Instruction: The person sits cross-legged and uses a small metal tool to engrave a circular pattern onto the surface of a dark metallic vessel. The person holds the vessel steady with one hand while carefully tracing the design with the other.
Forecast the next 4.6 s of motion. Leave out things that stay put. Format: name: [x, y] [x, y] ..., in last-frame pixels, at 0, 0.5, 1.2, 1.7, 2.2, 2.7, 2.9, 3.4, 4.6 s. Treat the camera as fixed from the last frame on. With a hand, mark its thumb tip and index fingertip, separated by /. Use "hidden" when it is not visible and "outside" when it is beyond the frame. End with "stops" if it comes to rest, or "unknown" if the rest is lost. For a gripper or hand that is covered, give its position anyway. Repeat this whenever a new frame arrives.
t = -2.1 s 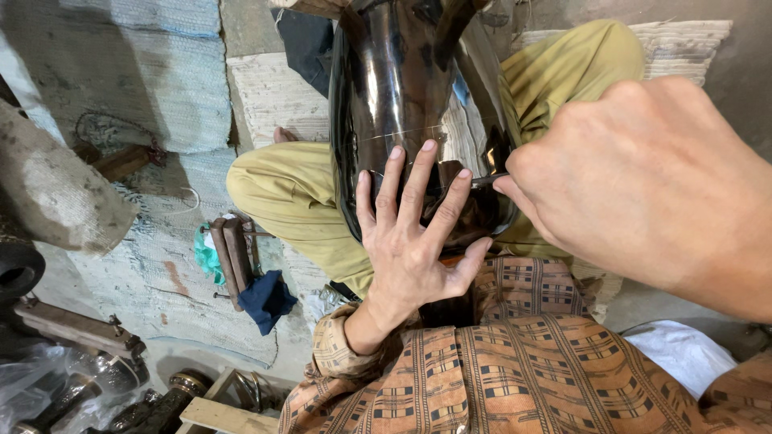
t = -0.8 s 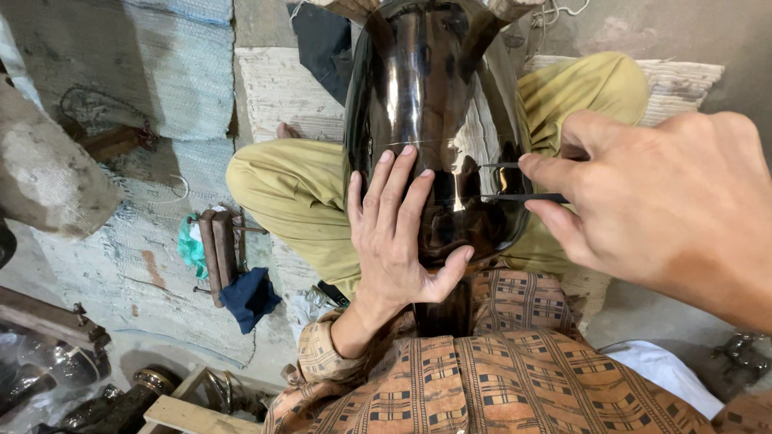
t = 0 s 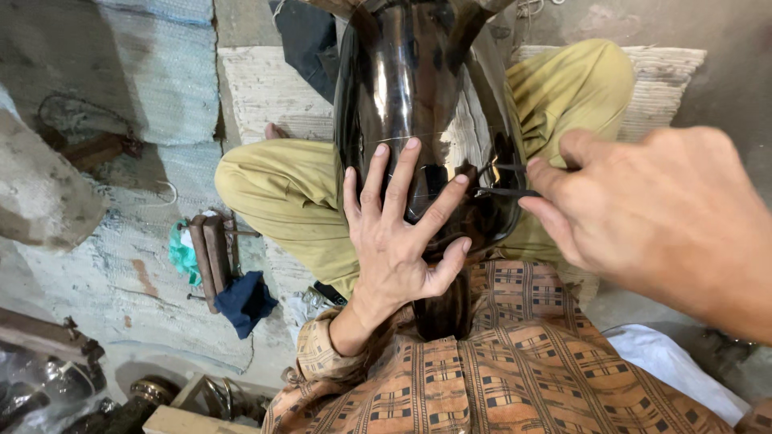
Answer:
dark glossy metal vase: [427, 130] [429, 139] [427, 143] [427, 140] [429, 137] [429, 136] [429, 139] [434, 141] [428, 147]
black metal divider compass: [516, 186] [494, 193] [521, 216] [521, 199] [493, 192] [486, 186] [484, 188] [610, 113] [593, 187]
left hand: [468, 238]/[465, 180] [472, 239]/[482, 185] [471, 240]/[479, 188] [467, 242]/[477, 190] [467, 242]/[477, 190] [469, 241]/[472, 188] [454, 246]/[385, 163] [361, 214]/[336, 153] [423, 237]/[413, 208]
right hand: [532, 211]/[553, 180] [556, 202]/[552, 188] [544, 227]/[525, 185] [568, 193]/[513, 175] [551, 170]/[517, 169] [559, 165]/[547, 165] [556, 166]/[544, 167] [576, 137]/[574, 102] [560, 217]/[574, 147]

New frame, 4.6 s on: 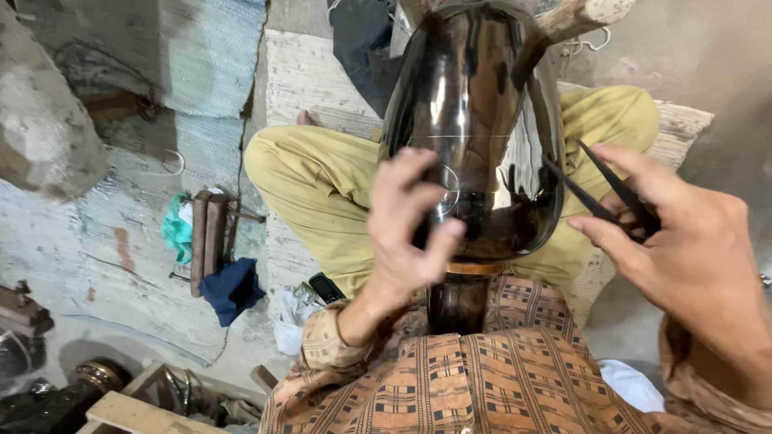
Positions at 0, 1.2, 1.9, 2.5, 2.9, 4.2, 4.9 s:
dark glossy metal vase: [473, 139] [448, 140] [446, 138] stops
black metal divider compass: [615, 198] [540, 203] [529, 199] [524, 199] [523, 197] [531, 197] [470, 196]
left hand: [455, 221]/[443, 196] [499, 247]/[500, 199] [498, 246]/[502, 199] [499, 246]/[501, 196] [497, 248]/[499, 198] stops
right hand: [581, 222]/[604, 161] [570, 232]/[546, 179] [566, 226]/[534, 181] [578, 228]/[537, 183] [562, 226]/[513, 196] [568, 219]/[509, 192] [522, 215]/[490, 192]

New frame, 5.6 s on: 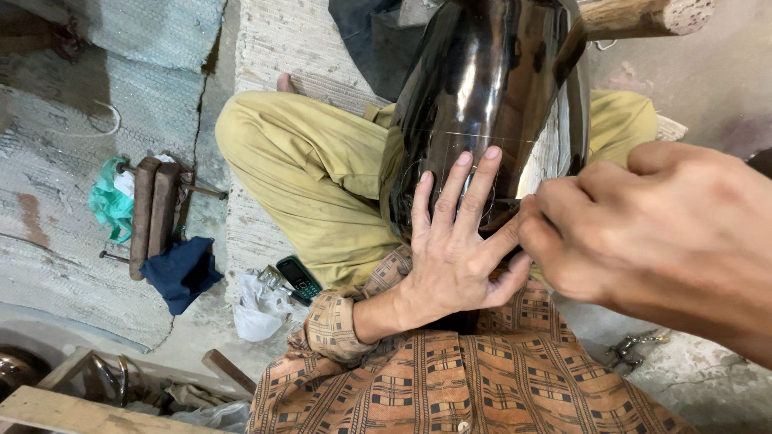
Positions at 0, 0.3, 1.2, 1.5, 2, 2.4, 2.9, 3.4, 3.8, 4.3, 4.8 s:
black metal divider compass: [516, 200] hidden hidden hidden hidden hidden [572, 189] [572, 192] [568, 191] [542, 187] [566, 174]
left hand: [524, 252]/[531, 205] [524, 253]/[522, 215] [524, 251]/[526, 208] [525, 250]/[527, 205] [524, 252]/[522, 212] [522, 249]/[528, 206] [524, 249]/[539, 196] [524, 251]/[538, 201] [520, 252]/[519, 215] [518, 243]/[518, 201] [516, 243]/[521, 201]
right hand: [571, 216]/[559, 203] [572, 214]/[567, 201] [582, 215]/[568, 204] [585, 215]/[564, 201] [581, 220]/[557, 197] [572, 206]/[548, 183] [585, 214]/[580, 162] [585, 218]/[588, 164] [611, 211]/[541, 185] [584, 170]/[522, 177] [606, 169]/[543, 159]

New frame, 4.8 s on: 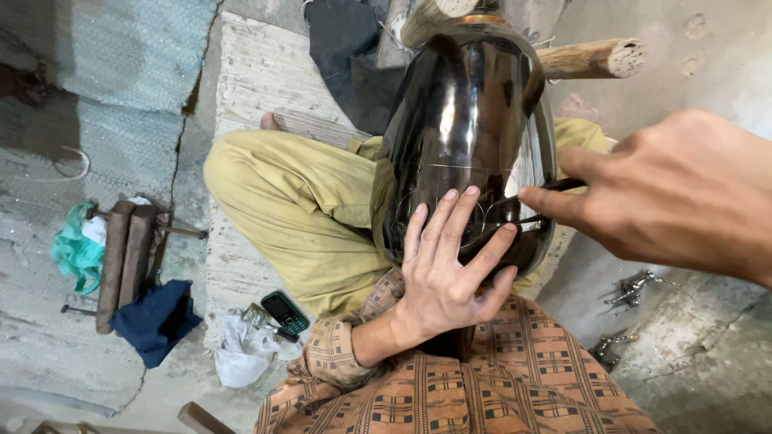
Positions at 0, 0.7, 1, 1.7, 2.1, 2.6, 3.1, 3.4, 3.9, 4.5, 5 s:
dark glossy metal vase: [466, 154] [465, 167] [467, 175] [465, 176] [465, 171] [468, 168] [471, 168] [471, 168] [477, 172] [487, 173] [498, 163]
black metal divider compass: [545, 199] [552, 216] [525, 224] [523, 234] [531, 235] [543, 237] [541, 237] [538, 236] [538, 228] [534, 227] [633, 230]
left hand: [509, 265]/[509, 226] [505, 273]/[492, 224] [493, 273]/[440, 197] [494, 270]/[428, 191] [492, 266]/[426, 185] [496, 267]/[426, 185] [496, 266]/[428, 184] [494, 265]/[429, 182] [492, 269]/[429, 184] [492, 268]/[432, 184] [507, 265]/[495, 227]
right hand: [580, 193]/[523, 186] [564, 240]/[546, 195] [598, 235]/[544, 208] [559, 277]/[542, 242] [579, 276]/[527, 231] [598, 272]/[537, 245] [595, 268]/[533, 243] [593, 269]/[533, 243] [576, 249]/[540, 235] [586, 251]/[531, 232] [619, 245]/[638, 203]

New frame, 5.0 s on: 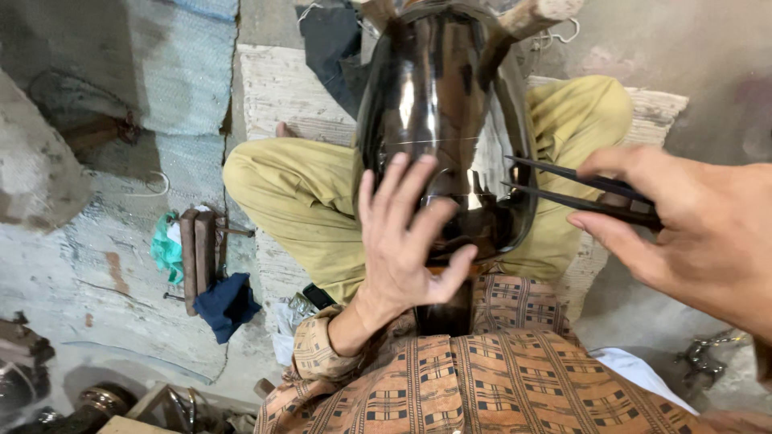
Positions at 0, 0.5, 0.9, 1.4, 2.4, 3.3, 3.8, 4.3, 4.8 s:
dark glossy metal vase: [445, 137] [450, 128] [447, 129] [445, 128] [453, 124] [445, 129] [451, 127] stops
black metal divider compass: [586, 193] [588, 192] [580, 192] [574, 191] [553, 189] [554, 196] [547, 195] [525, 183] [523, 182]
left hand: [472, 244]/[449, 204] [503, 251]/[518, 191] [497, 251]/[516, 189] [496, 251]/[513, 191] [491, 243]/[490, 188] [499, 254]/[508, 190] [499, 248]/[496, 183] [494, 244]/[493, 180] [495, 242]/[491, 179]
right hand: [573, 212]/[586, 160] [580, 216]/[584, 176] [573, 216]/[572, 172] [569, 220]/[569, 171] [560, 221]/[567, 176] [557, 229]/[563, 183] [554, 228]/[570, 191] [542, 211]/[582, 223] [539, 208]/[578, 218]

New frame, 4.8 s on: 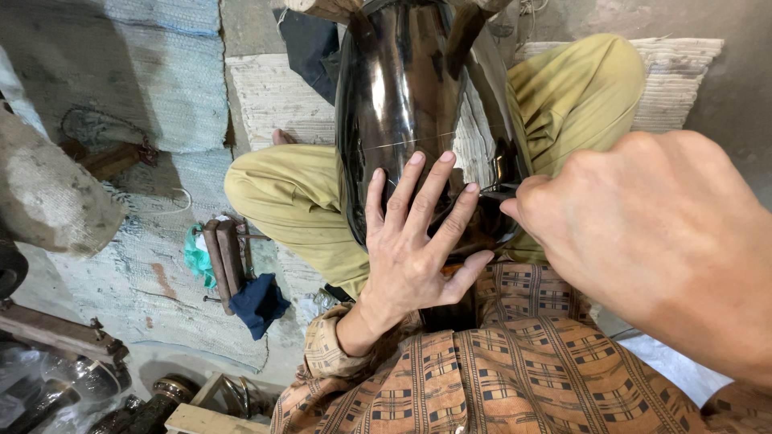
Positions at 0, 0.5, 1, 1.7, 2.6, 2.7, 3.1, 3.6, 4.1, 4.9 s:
left hand: [489, 251]/[474, 187] [488, 251]/[475, 187] [487, 253]/[475, 188] [486, 253]/[473, 187] [486, 252]/[473, 188] [486, 253]/[473, 189] [484, 251]/[445, 174] [481, 253]/[468, 187] stops
right hand: [519, 222]/[566, 227] [522, 223]/[575, 235] [519, 221]/[584, 236] [514, 218]/[579, 229] [510, 218]/[568, 231] [510, 219]/[572, 234] [511, 215]/[562, 227] [508, 218]/[570, 233] [506, 217]/[579, 235] [549, 216]/[557, 219]

